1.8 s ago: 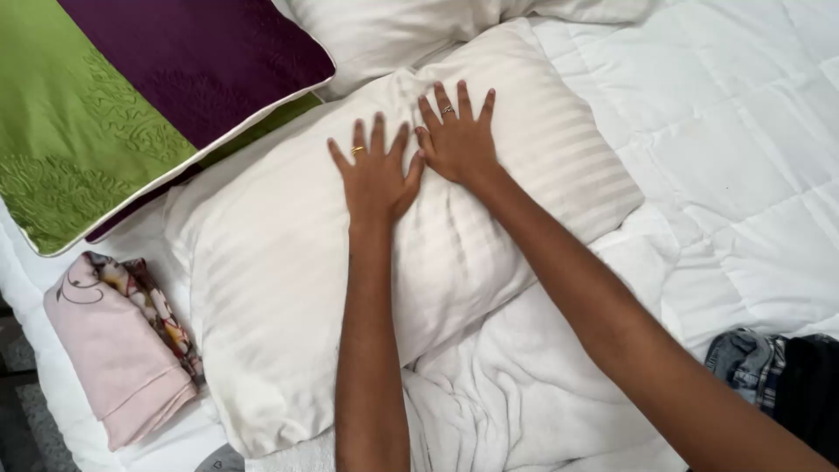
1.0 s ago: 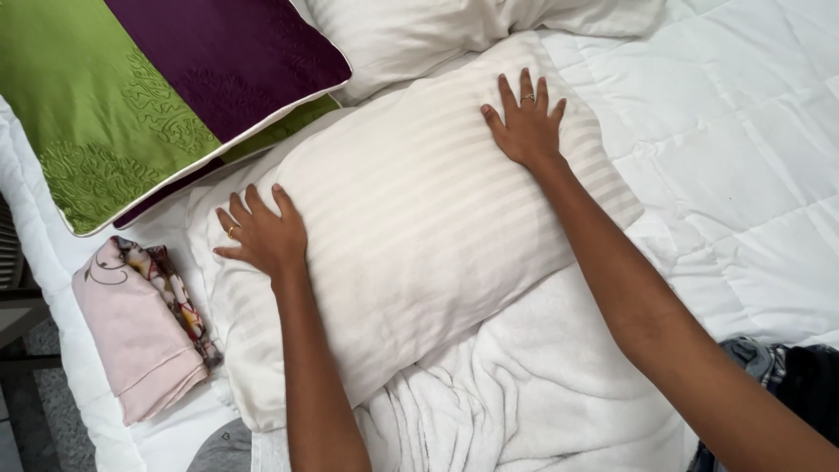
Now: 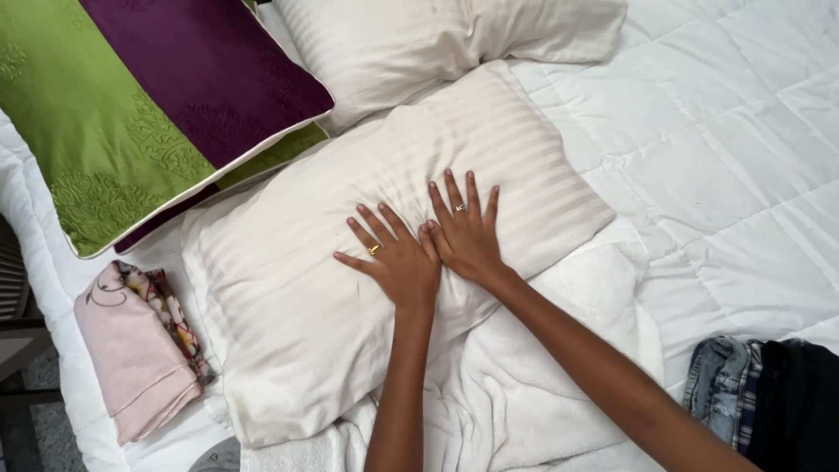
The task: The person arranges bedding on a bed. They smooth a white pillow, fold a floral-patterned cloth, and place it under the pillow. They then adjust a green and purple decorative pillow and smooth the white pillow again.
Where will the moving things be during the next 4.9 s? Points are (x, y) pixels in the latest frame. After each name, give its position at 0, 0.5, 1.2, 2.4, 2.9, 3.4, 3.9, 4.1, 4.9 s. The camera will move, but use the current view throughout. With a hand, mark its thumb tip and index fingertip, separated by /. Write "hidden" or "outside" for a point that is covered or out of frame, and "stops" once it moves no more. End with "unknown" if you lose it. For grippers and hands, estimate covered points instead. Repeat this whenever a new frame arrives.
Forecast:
white striped pillow: (391, 252) (391, 252) (391, 252) (391, 252) (396, 256) (414, 239) (408, 211) (418, 209) (412, 219)
left hand: (426, 225)/(377, 206) (305, 256)/(265, 245) (432, 248)/(396, 220) (390, 343)/(423, 297) (312, 393)/(300, 348) (274, 354)/(281, 326) (372, 215)/(337, 185) (380, 221)/(350, 193) (297, 263)/(294, 263)
right hand: (432, 224)/(436, 182) (496, 174)/(505, 141) (445, 244)/(442, 202) (477, 293)/(472, 223) (562, 252)/(562, 214) (656, 151)/(663, 146) (471, 152)/(473, 113) (478, 173)/(486, 137) (436, 257)/(422, 222)

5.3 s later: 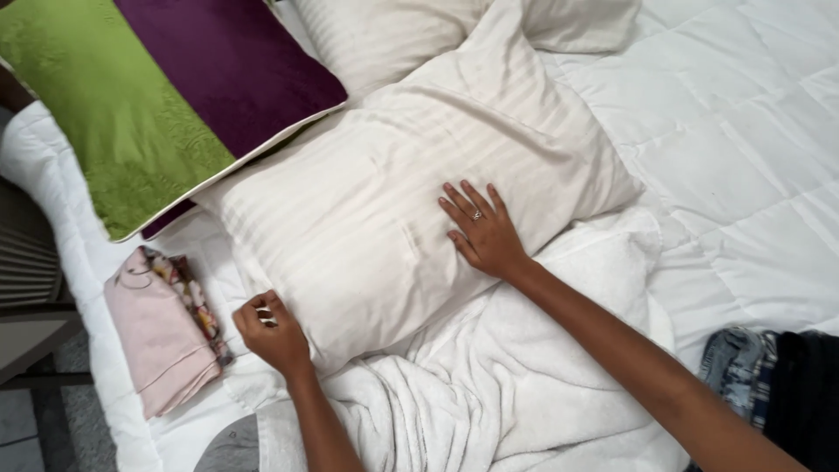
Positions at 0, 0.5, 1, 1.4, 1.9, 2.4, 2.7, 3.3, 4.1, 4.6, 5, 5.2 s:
left hand: (272, 290)/(272, 303) (303, 324)/(291, 329) (301, 293)/(264, 279) (327, 193)/(294, 182) (335, 182)/(302, 169) (319, 242)/(275, 240) (415, 213)/(363, 199) (327, 241)/(287, 221) (409, 262)/(369, 237) (416, 202)/(384, 179) (376, 163)/(343, 144) (357, 164)/(324, 156)
right hand: (449, 233)/(441, 199) (431, 247)/(424, 209) (399, 230)/(391, 196) (463, 134)/(472, 106) (480, 118)/(487, 89) (515, 165)/(541, 134) (428, 212)/(450, 168) (506, 176)/(520, 141) (457, 233)/(460, 195) (440, 207)/(432, 175) (417, 149)/(410, 118) (435, 125)/(435, 95)

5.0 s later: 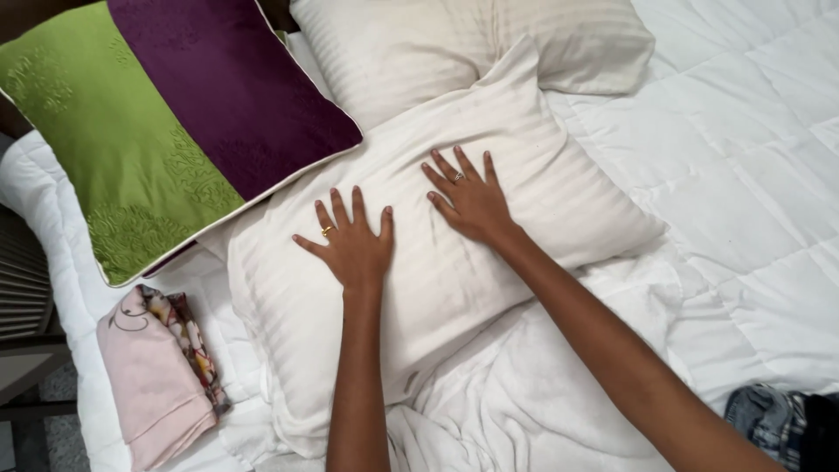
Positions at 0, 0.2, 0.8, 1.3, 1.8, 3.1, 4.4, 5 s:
left hand: (387, 211)/(354, 189) (367, 210)/(333, 199) (304, 271)/(265, 261) (272, 337)/(272, 336) (477, 274)/(427, 244) (284, 342)/(285, 349) (457, 329)/(419, 294) (297, 337)/(253, 341)
right hand: (430, 197)/(423, 165) (449, 173)/(449, 141) (531, 171)/(544, 143) (531, 213)/(548, 180) (486, 251)/(505, 201) (577, 196)/(607, 182) (458, 299)/(450, 253) (507, 297)/(553, 284)

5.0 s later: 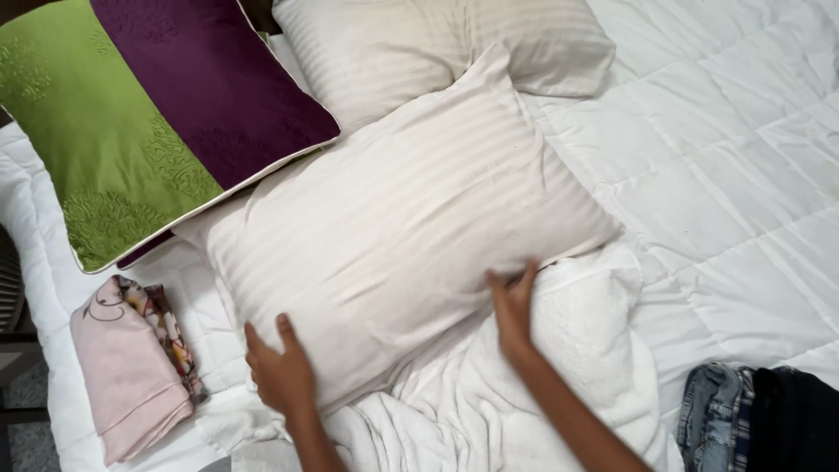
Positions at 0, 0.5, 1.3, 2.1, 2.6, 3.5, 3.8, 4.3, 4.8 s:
white striped pillow: (400, 236) (419, 233) (509, 125) (469, 3) outside (457, 51) stops
folded pink and floral cloth: (135, 367) (135, 367) (135, 367) (135, 367) (135, 367) (135, 367) (135, 367) (164, 365) (269, 296)
left hand: (286, 314)/(243, 321) (276, 331)/(291, 342) (383, 316)/(355, 293) (436, 320)/(405, 297) (433, 316)/(401, 294) (416, 320)/(403, 305) (265, 311)/(249, 308) (121, 403)/(125, 411) (259, 307)/(271, 297)
right hand: (486, 272)/(530, 260) (480, 252)/(468, 259) (569, 201)/(559, 173) (525, 3)/(519, 16) (525, 1)/(502, 16) (362, 273)/(357, 244) (415, 289)/(406, 257) (434, 307)/(428, 278) (420, 314)/(417, 291)

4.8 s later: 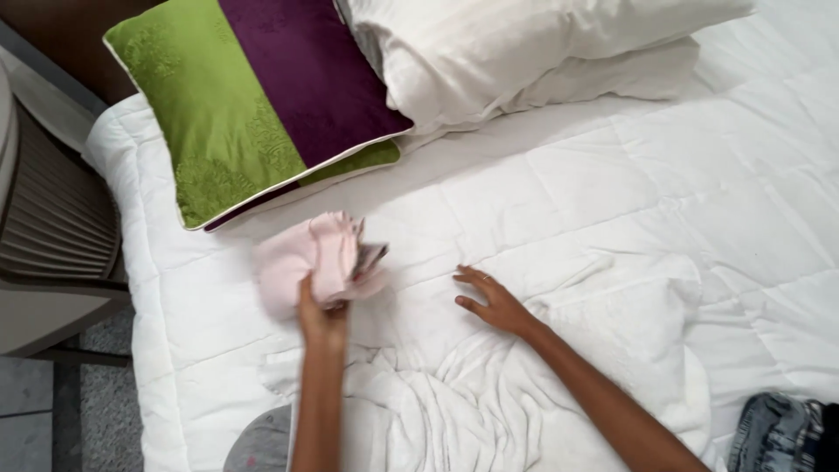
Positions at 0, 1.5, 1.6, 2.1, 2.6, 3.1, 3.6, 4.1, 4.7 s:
folded pink and floral cloth: (319, 266) (453, 267) (453, 269) (451, 270) (450, 270) (450, 270) (444, 273) (469, 277) (440, 252)
left hand: (309, 275)/(320, 268) (421, 280)/(398, 271) (418, 282)/(396, 279) (442, 287)/(438, 275) (449, 285)/(435, 266) (426, 282)/(416, 264) (404, 280)/(382, 285) (420, 293)/(419, 281) (419, 299)/(401, 290)
right hand: (458, 299)/(455, 277) (492, 255)/(514, 225) (499, 250)/(510, 225) (467, 279)/(466, 253) (467, 273)/(473, 241) (460, 282)/(459, 251) (481, 267)/(506, 232) (432, 333)/(443, 278) (501, 282)/(501, 270)

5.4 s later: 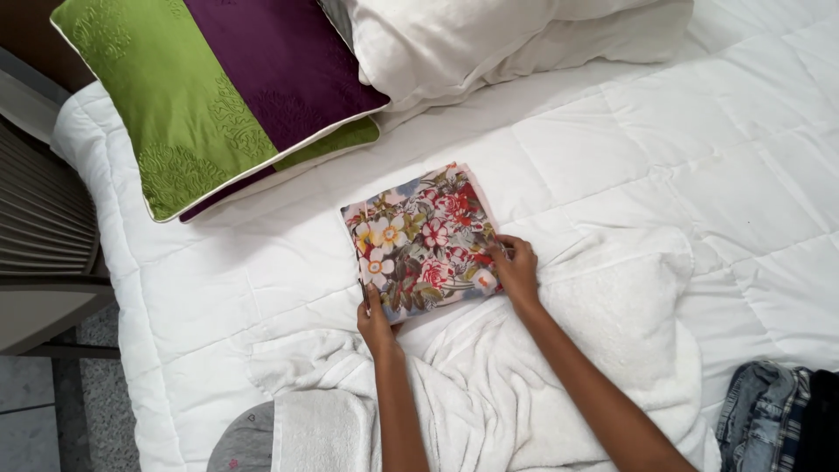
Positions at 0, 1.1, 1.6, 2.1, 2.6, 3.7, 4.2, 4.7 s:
left hand: (372, 286)/(380, 294) (424, 287)/(415, 269) (425, 237)/(418, 211) (425, 225)/(414, 202) (404, 230)/(394, 209) (376, 258)/(381, 263) (384, 254)/(382, 251) (366, 250)/(366, 253)
right hand: (494, 244)/(500, 238) (441, 277)/(443, 252) (430, 242)/(426, 213) (433, 223)/(426, 196) (443, 222)/(447, 192) (494, 222)/(488, 225) (493, 211)/(488, 208) (500, 203)/(508, 197)

